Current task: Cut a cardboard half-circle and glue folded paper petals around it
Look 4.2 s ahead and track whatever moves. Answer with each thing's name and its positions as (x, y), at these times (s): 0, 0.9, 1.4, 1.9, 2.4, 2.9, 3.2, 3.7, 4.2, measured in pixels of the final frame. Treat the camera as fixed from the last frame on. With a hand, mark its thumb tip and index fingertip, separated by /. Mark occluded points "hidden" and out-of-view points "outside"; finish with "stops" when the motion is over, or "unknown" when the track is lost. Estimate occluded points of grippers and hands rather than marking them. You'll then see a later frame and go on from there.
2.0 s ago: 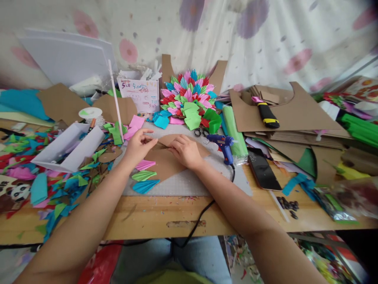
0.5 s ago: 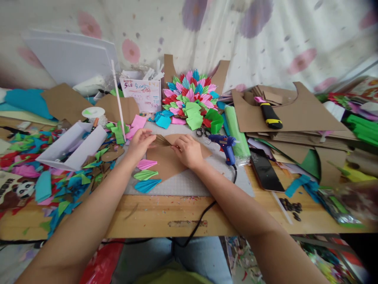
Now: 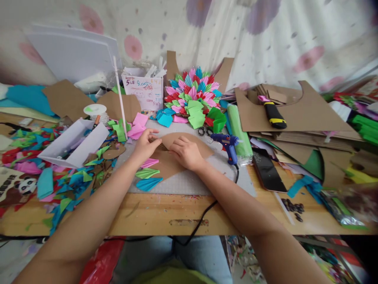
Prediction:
brown folded paper petal: (161, 148) (162, 146) (150, 151) (148, 152) (150, 150) (149, 149) (146, 148) (144, 145) (143, 144)
left hand: (161, 140)/(158, 133) (161, 137)/(157, 131) (132, 127)/(126, 124) (133, 130)/(131, 126) (156, 154)/(155, 151) (153, 151)/(152, 152) (150, 149)/(150, 150) (148, 144)/(148, 145) (147, 144)/(147, 145)
right hand: (168, 151)/(170, 152) (170, 150)/(170, 151) (164, 150)/(163, 152) (160, 153)/(162, 154) (158, 152)/(157, 150) (166, 148)/(165, 148) (199, 125)/(198, 126) (221, 144)/(228, 146) unknown

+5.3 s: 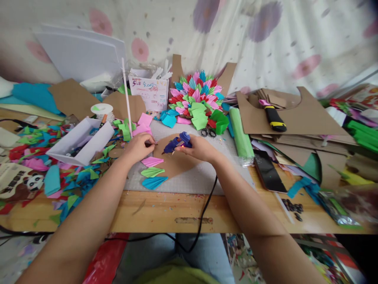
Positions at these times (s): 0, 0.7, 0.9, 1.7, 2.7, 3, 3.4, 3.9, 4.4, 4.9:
blue hot glue gun: (179, 143) (178, 142) (178, 142) (216, 134) (228, 144) stops
left hand: (153, 145)/(153, 146) (153, 145)/(153, 146) (153, 145)/(153, 146) (154, 145)/(154, 147) (156, 148)/(156, 149) (157, 149)/(158, 150) (159, 151)/(160, 151) (145, 135)/(148, 132) (145, 136)/(148, 134) (146, 137)/(149, 136)
right hand: (176, 149)/(180, 145) (175, 148)/(179, 145) (176, 149)/(179, 145) (207, 137)/(209, 140) (219, 133)/(223, 129) (169, 145)/(168, 144) (166, 150)/(163, 148) (166, 153)/(166, 153) stops

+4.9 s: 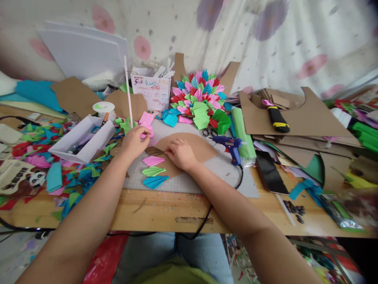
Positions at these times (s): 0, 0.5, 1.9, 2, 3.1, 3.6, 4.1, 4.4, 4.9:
left hand: (148, 136)/(151, 135) (147, 136)/(150, 135) (159, 151)/(159, 149) (159, 151)/(159, 149) (157, 148)/(155, 146) (159, 154)/(158, 149) (155, 147)/(155, 145) (158, 153)/(157, 148) (141, 133)/(146, 133)

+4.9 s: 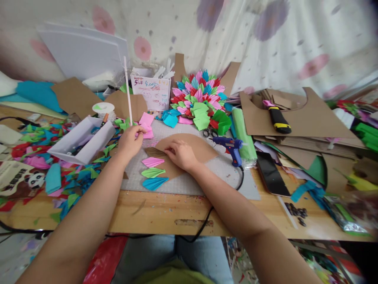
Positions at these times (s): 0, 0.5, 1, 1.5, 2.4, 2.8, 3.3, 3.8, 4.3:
left hand: (140, 134)/(146, 133) (146, 142)/(152, 144) (146, 144)/(151, 147) (144, 144)/(149, 148) (153, 155)/(154, 147) (152, 155)/(154, 146) (148, 152)/(153, 145) (144, 145)/(149, 144) (144, 146)/(149, 144)

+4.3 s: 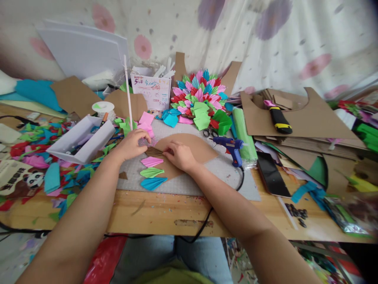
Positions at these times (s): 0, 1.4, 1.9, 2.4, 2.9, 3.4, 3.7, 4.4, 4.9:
left hand: (144, 145)/(149, 144) (152, 149)/(162, 150) (154, 148)/(162, 151) (146, 140)/(155, 141) (143, 135)/(149, 137) (140, 132)/(143, 130) (140, 130)/(142, 127) (138, 129)/(139, 125) (141, 133)/(143, 128)
right hand: (165, 153)/(164, 153) (168, 152)/(166, 152) (170, 151)/(166, 149) (174, 145)/(171, 142) (173, 144)/(175, 146) (190, 134)/(188, 135) (190, 137)/(189, 139) (184, 141)/(181, 139) (162, 130)/(166, 122)

